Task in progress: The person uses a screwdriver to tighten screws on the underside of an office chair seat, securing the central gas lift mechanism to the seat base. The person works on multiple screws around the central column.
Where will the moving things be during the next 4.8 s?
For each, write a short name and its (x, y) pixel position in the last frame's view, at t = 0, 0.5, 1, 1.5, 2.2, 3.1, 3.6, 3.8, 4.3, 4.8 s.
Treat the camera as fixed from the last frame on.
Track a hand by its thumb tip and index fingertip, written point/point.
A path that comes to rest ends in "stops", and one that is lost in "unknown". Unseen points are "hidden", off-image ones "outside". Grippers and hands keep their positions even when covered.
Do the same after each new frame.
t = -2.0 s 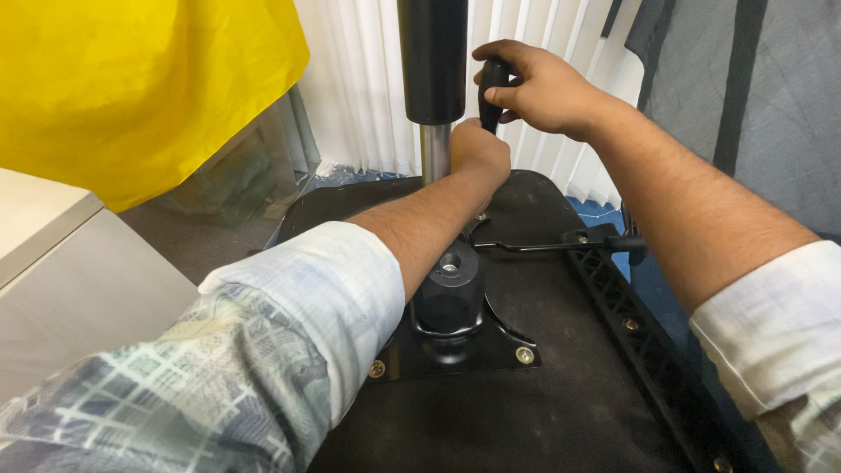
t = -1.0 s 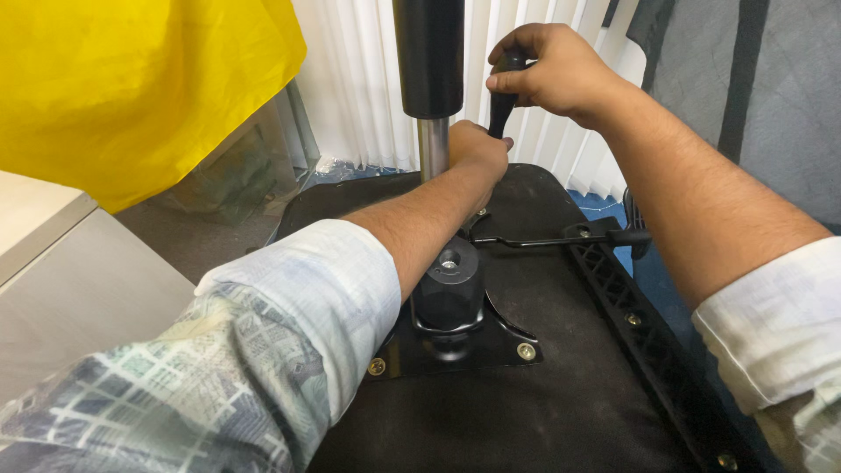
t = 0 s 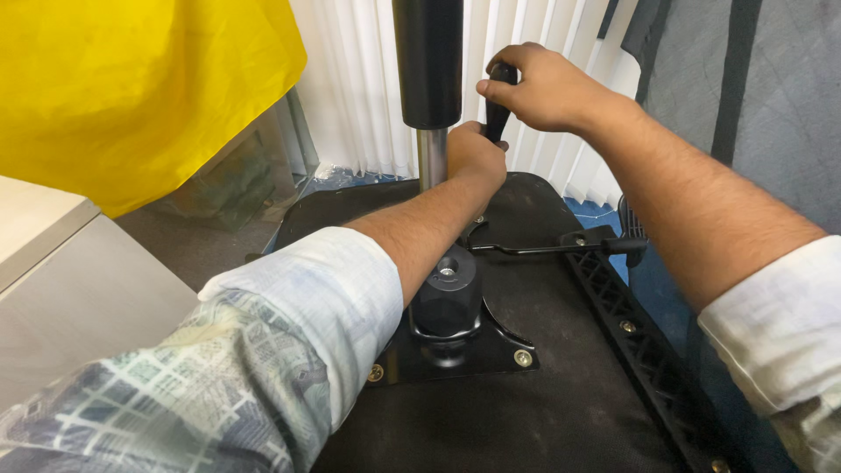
left hand: (492, 145)/(497, 138) (498, 144)/(497, 138) (507, 141)/(499, 143) (502, 146)/(491, 141) (502, 144)/(495, 139) (507, 146)/(498, 144) (498, 145)/(499, 143) (516, 150)/(505, 150) (500, 156)/(503, 154) (495, 144)/(496, 146)
right hand: (479, 85)/(495, 62) (476, 97)/(513, 84) (491, 92)/(518, 88) (491, 103)/(496, 76) (496, 92)/(491, 76) (477, 93)/(508, 92) (483, 101)/(498, 84) (485, 92)/(522, 99) (488, 107)/(515, 100) (489, 106)/(487, 75)

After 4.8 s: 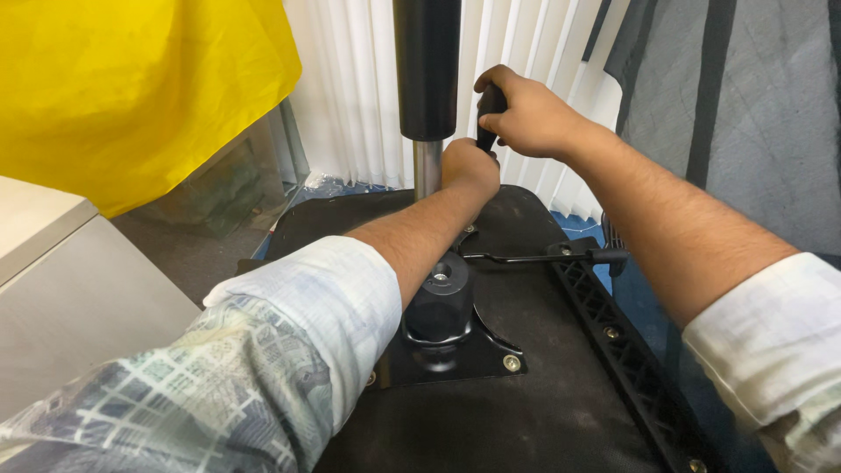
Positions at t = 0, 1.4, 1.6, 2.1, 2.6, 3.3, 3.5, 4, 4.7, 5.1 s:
right hand: (484, 121)/(482, 91) (482, 109)/(488, 88) (476, 114)/(505, 103) (479, 120)/(485, 101) (476, 120)/(490, 97) (480, 119)/(485, 98) (474, 116)/(500, 110) (477, 117)/(499, 99) (476, 110)/(505, 103) (478, 111)/(484, 89)

